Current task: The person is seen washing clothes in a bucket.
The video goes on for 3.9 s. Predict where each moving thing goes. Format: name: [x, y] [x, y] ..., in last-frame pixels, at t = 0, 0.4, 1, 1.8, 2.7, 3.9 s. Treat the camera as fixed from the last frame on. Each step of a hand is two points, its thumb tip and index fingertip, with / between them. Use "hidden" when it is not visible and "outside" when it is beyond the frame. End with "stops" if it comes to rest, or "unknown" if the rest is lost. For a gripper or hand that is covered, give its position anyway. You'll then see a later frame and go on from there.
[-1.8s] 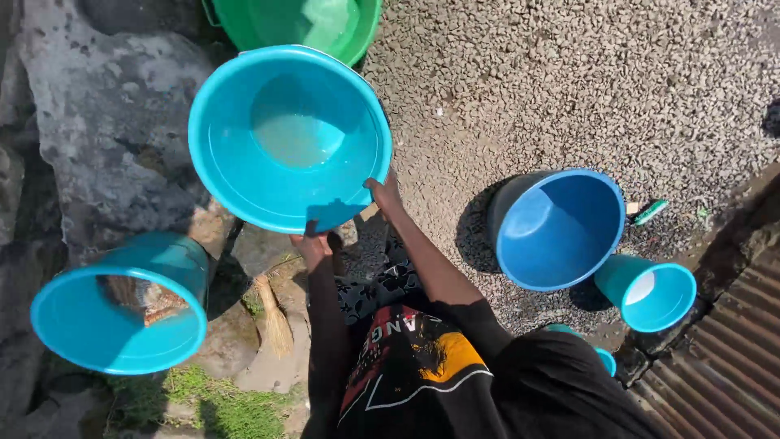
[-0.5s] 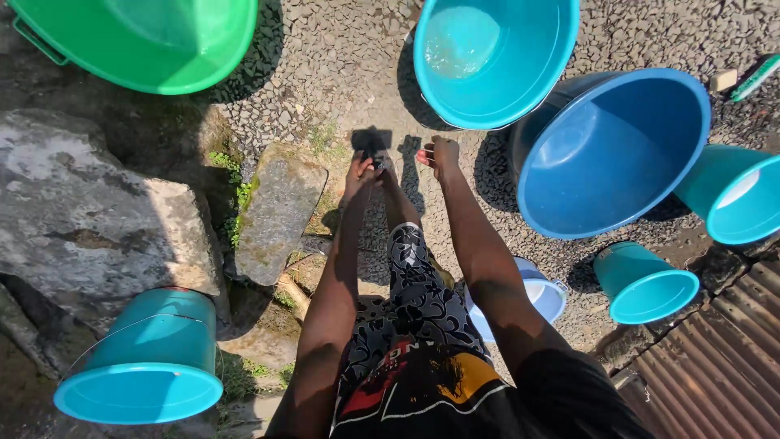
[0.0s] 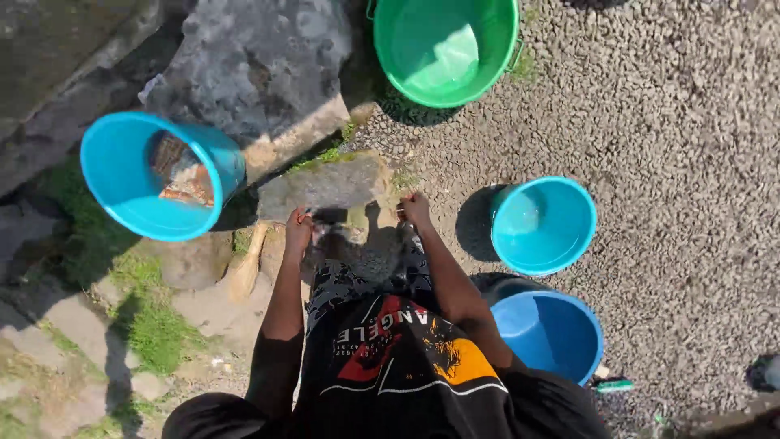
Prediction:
teal plastic bucket: [161, 174] [161, 174] [161, 174] [164, 178] [206, 102] [228, 42]
left hand: [310, 214]/[306, 203] [242, 316]/[251, 308] [198, 286]/[207, 278] [174, 240]/[155, 235] [201, 173]/[195, 171] [267, 277]/[260, 278]
right hand: [401, 200]/[399, 199] [332, 208]/[334, 209] [241, 176]/[251, 169] [195, 129]/[182, 105] [256, 48]/[249, 29] [384, 72]/[389, 71]

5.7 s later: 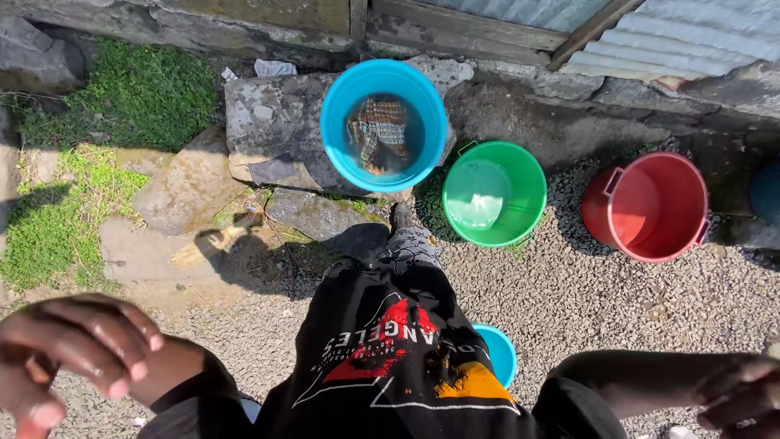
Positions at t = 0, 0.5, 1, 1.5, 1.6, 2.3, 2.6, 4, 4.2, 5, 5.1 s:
brown and white patterned cloth: [379, 133] [379, 133] [372, 128] [371, 129] [369, 124] [372, 117] [384, 158] [387, 150] [383, 134] stops

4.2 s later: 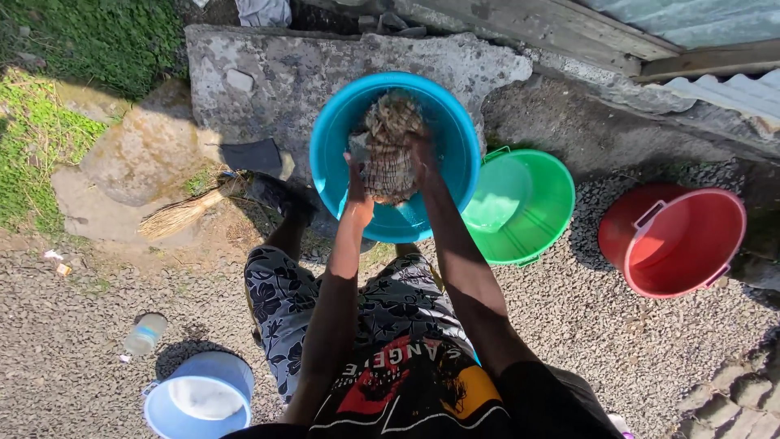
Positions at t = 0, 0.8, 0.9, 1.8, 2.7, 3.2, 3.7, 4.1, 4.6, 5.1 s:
brown and white patterned cloth: [390, 149] [381, 177] [383, 181] [382, 167] [372, 152] [383, 184] [390, 157] [380, 147] [372, 143] [377, 158]
left hand: [358, 155]/[362, 148] [370, 131]/[388, 126] [370, 133]/[385, 122] [370, 209]/[367, 196] [381, 147]/[386, 140] [347, 180]/[369, 143] [369, 148]/[382, 138] [381, 148]/[377, 143] [396, 177]/[369, 144] [392, 167]/[386, 157]
right hand: [409, 145]/[394, 123] [372, 187]/[379, 165] [355, 193]/[371, 176] [398, 161]/[395, 149] [390, 165]/[385, 158] [361, 197]/[374, 168] [396, 155]/[400, 139] [393, 141]/[399, 136] [410, 153]/[418, 136] [404, 142]/[426, 131]

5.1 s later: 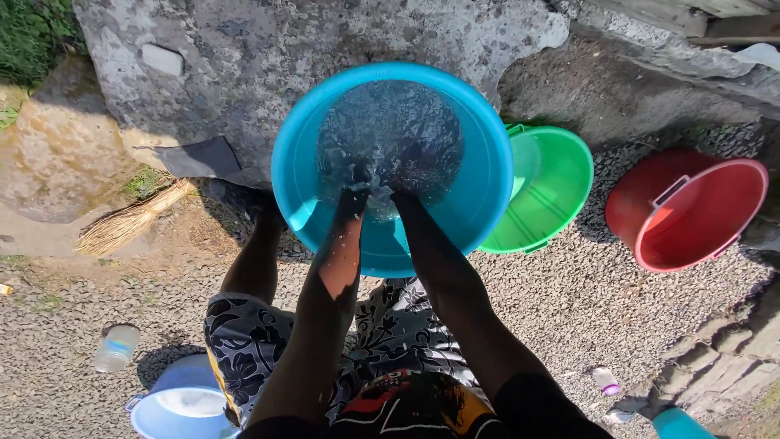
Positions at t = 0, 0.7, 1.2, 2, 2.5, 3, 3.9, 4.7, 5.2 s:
brown and white patterned cloth: [381, 182] [407, 244] [354, 188] [367, 207] [371, 209] [352, 192] [378, 167] [386, 215] [401, 271]
left hand: [388, 160]/[380, 147] [361, 209]/[401, 229] [359, 186]/[353, 181] [378, 198]/[370, 176] [332, 202]/[354, 191] [343, 187]/[333, 166] [372, 217]/[361, 187] [341, 236]/[379, 219] [291, 182]/[310, 159]
right hand: [404, 140]/[432, 128] [380, 294]/[393, 278] [384, 219]/[378, 216] [361, 232]/[376, 204] [368, 258]/[371, 215] [357, 221]/[374, 220] [366, 190]/[382, 163] [422, 259]/[403, 240] [503, 352]/[487, 357]

